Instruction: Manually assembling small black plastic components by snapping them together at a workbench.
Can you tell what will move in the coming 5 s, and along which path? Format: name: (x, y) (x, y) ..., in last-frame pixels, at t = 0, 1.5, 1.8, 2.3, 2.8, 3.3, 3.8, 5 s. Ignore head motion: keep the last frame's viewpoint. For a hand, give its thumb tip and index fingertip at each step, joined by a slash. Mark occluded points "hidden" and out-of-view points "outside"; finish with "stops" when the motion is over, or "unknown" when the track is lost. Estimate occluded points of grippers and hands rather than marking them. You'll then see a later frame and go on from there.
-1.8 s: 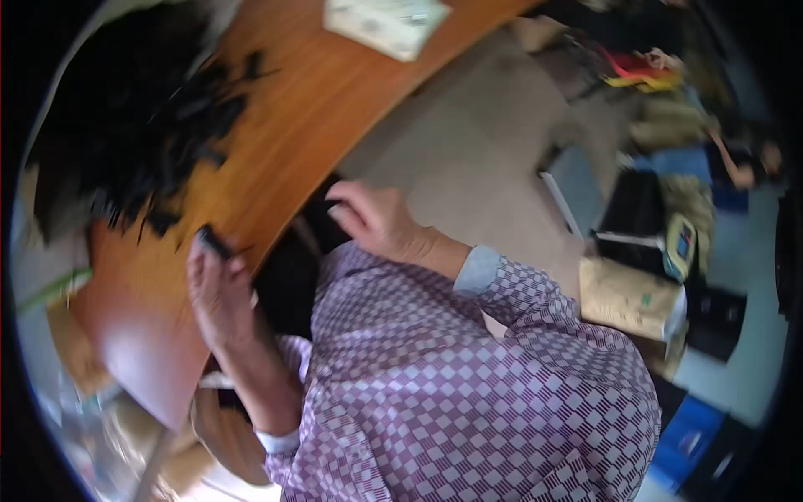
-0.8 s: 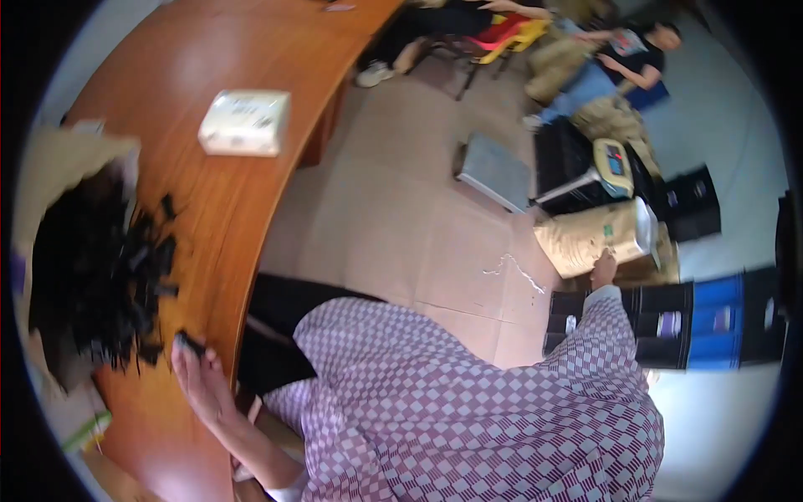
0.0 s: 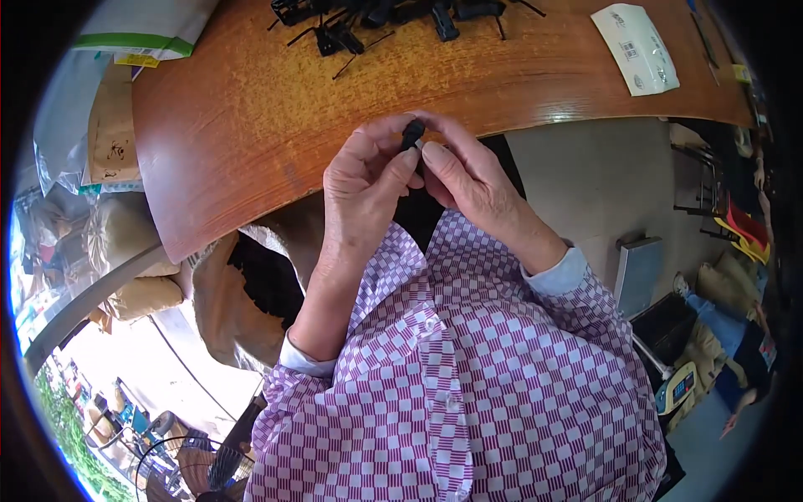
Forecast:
black plastic clip: (413, 132) (410, 140) (402, 140) (381, 145) (384, 158) (360, 171) (356, 194) (337, 161)
black plastic clip: (444, 23) (444, 23) (444, 23) (444, 23) (449, 24) (420, 79) (392, 151) (369, 119)
thin flat metal tool: (420, 144) (439, 103) (430, 115) (395, 148) hidden hidden hidden (406, 116)
left hand: (413, 156)/(410, 121) (400, 142)/(397, 106) (417, 162)/(406, 113) (396, 163)/(386, 132) (372, 122)/(381, 134) (353, 115)/(380, 114) (365, 139)/(396, 125) (366, 130)/(347, 94)
right hand: (430, 144)/(411, 118) (419, 123)/(413, 131) (413, 133)/(411, 145) (402, 153)/(393, 152) (433, 48)/(455, 35) (436, 90)/(441, 68) (411, 149)/(393, 125) (407, 126)/(393, 107)

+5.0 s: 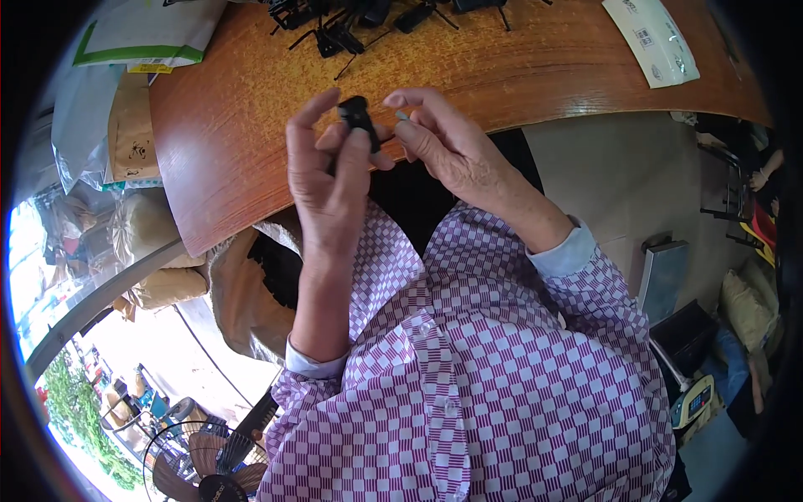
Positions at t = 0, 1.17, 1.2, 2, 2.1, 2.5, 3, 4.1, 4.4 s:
black plastic clip: (358, 122) (339, 155) (338, 155) hidden hidden hidden hidden hidden hidden
black plastic clip: (349, 40) (349, 40) (349, 40) (349, 54) (354, 68) (348, 132) (326, 159) (347, 162) (352, 152)
thin flat metal tool: (401, 115) (359, 155) (358, 155) hidden hidden hidden hidden (369, 159) (365, 144)
left hand: (360, 131)/(341, 97) (362, 168)/(354, 136) (361, 169)/(353, 139) (255, 269)/(248, 252) (267, 238)/(251, 213) (370, 155)/(322, 131) (312, 151)/(328, 135) (377, 170)/(357, 145) (365, 156)/(350, 133)
right hand: (402, 126)/(389, 107) (364, 157)/(360, 162) (363, 158)/(359, 161) (382, 48)/(378, 33) (390, 58)/(380, 46) (386, 110)/(368, 94) (375, 154)/(369, 139) (375, 168)/(375, 157) (370, 156)/(369, 146)

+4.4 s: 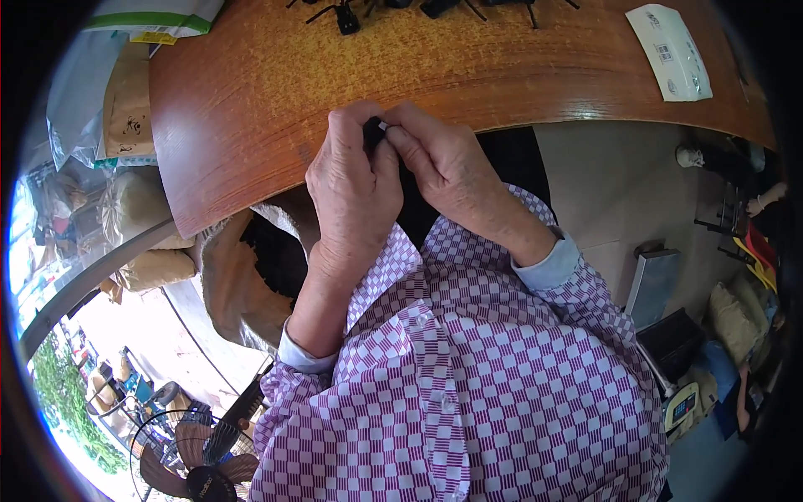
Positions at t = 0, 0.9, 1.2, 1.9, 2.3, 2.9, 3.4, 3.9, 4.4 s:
black plastic clip: (373, 133) (345, 148) (362, 158) (377, 121) (329, 121) (333, 177) (359, 194) (363, 215) hidden
black plastic clip: (346, 19) (346, 19) (346, 19) (346, 19) (346, 19) (359, 36) (387, 156) (384, 150) (350, 159)
thin flat metal tool: (383, 127) (405, 105) (392, 115) (382, 127) (338, 121) hidden hidden hidden (372, 159)
left hand: (380, 139)/(367, 114) (342, 140)/(354, 110) (361, 156)/(381, 119) (384, 143)/(376, 99) (343, 135)/(328, 96) (318, 140)/(331, 144) (352, 144)/(406, 121) (395, 167)/(392, 119) (378, 165)/(364, 141)
right hand: (388, 139)/(385, 130) (373, 156)/(362, 113) (376, 153)/(365, 141) (387, 127)/(370, 107) (337, 122)/(329, 105) (373, 48)/(374, 27) (420, 152)/(384, 133) (435, 165)/(416, 118) (379, 168)/(375, 164)

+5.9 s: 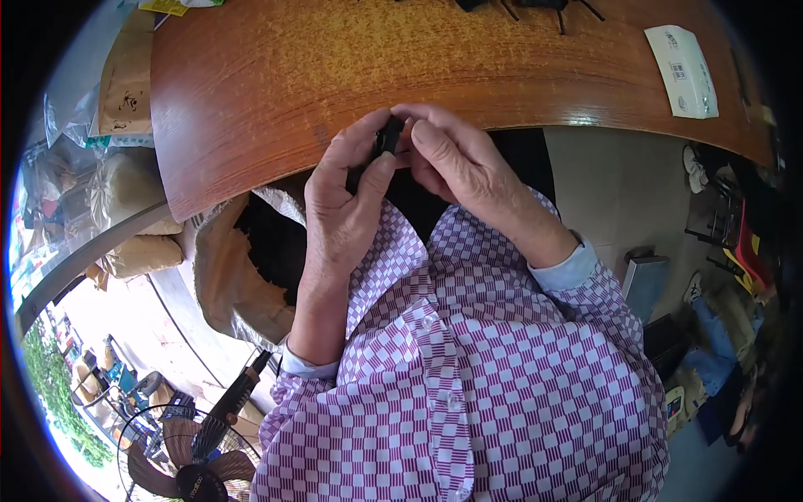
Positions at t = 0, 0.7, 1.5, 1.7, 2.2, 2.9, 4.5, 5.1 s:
black plastic clip: (388, 136) (343, 141) (249, 231) hidden hidden hidden hidden hidden
black plastic clip: outside outside outside (537, 10) (424, 96) (369, 113) (357, 101) (385, 127)
thin flat metal tool: hidden (356, 146) (406, 126) (423, 121) (454, 111) (398, 107) (440, 85) (417, 97)
left hand: (390, 159)/(381, 116) (353, 164)/(348, 129) (253, 232)/(252, 218) (304, 166)/(295, 130) (442, 152)/(426, 62) (390, 129)/(373, 87) (350, 106)/(348, 71) (409, 148)/(399, 93)
right hand: (415, 137)/(388, 123) (360, 146)/(342, 131) (488, 57)/(508, 40) (557, 29)/(570, 40) (447, 123)/(440, 137) (403, 106)/(387, 104) (412, 108)/(401, 96) (393, 124)/(393, 126)

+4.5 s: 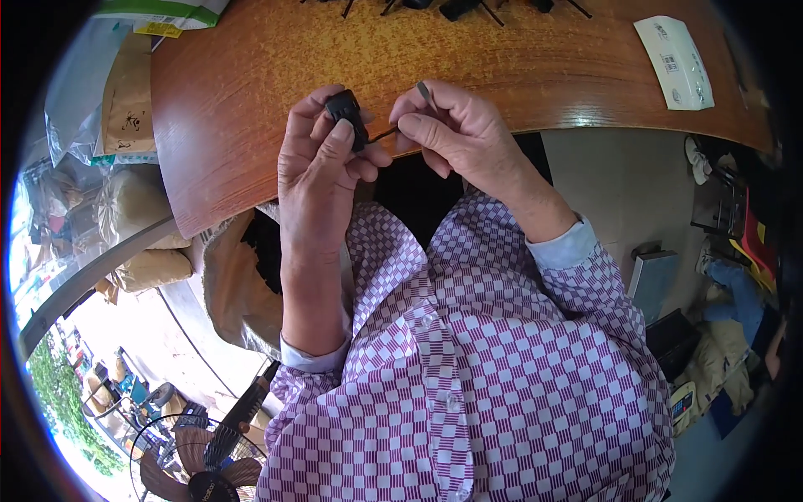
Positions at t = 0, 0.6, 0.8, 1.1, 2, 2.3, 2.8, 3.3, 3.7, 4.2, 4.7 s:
black plastic clip: (348, 119) (375, 142) (375, 133) (403, 120) (443, 170) (386, 176) (387, 172) (388, 167) (389, 163) (387, 194) hidden
black plastic clip: hidden hidden hidden hidden (528, 3) (406, 112) (374, 133) (400, 129) (385, 104) (410, 142) (381, 125)
thin flat metal tool: (428, 97) (406, 110) (401, 125) (411, 125) (449, 125) (461, 126) (395, 138) (410, 123) (466, 97) (436, 101) (396, 121)
left hand: (342, 124)/(339, 88) (402, 160)/(390, 107) (399, 152)/(385, 105) (413, 142)/(404, 111) (433, 126)/(446, 116) (398, 118)/(405, 83) (399, 146)/(377, 118) (414, 139)/(400, 114) (390, 106)/(385, 68) (399, 139)/(415, 97) (386, 144)/(378, 102)
right hand: (402, 121)/(392, 110) (384, 139)/(385, 140) (403, 135)/(395, 141) (418, 134)/(413, 139) (557, 42)/(559, 45) (446, 136)/(444, 134) (405, 132)/(398, 132) (418, 136)/(413, 132) (450, 108)/(436, 101) (417, 125)/(407, 128) (399, 126)/(381, 123)

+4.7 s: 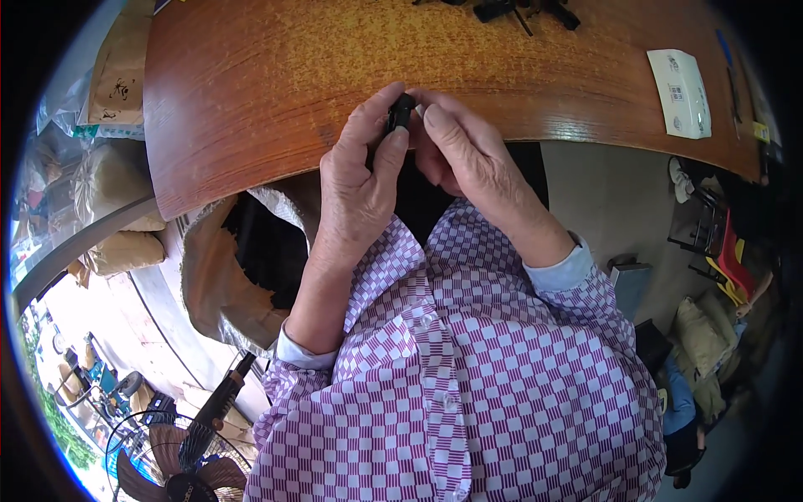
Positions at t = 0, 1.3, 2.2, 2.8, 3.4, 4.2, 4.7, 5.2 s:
black plastic clip: (400, 113) (217, 224) hidden hidden hidden hidden hidden hidden
black plastic clip: (562, 15) (568, 18) (391, 115) (392, 173) (399, 146) (384, 158) (417, 160) (438, 173)
thin flat metal tool: (420, 110) hidden hidden hidden (414, 151) (456, 147) (485, 145) (467, 146)
left hand: (403, 134)/(400, 89) (216, 237)/(211, 210) (257, 173)/(297, 143) (384, 171)/(403, 137) (415, 165)/(399, 136) (396, 166)/(382, 141) (406, 157)/(419, 113) (439, 192)/(447, 146)
right hand: (427, 116)/(400, 111) (562, 29)/(577, 30) (417, 124)/(399, 84) (418, 170)/(391, 143) (422, 160)/(415, 156) (441, 166)/(429, 147) (459, 162)/(445, 147) (441, 170)/(436, 156)

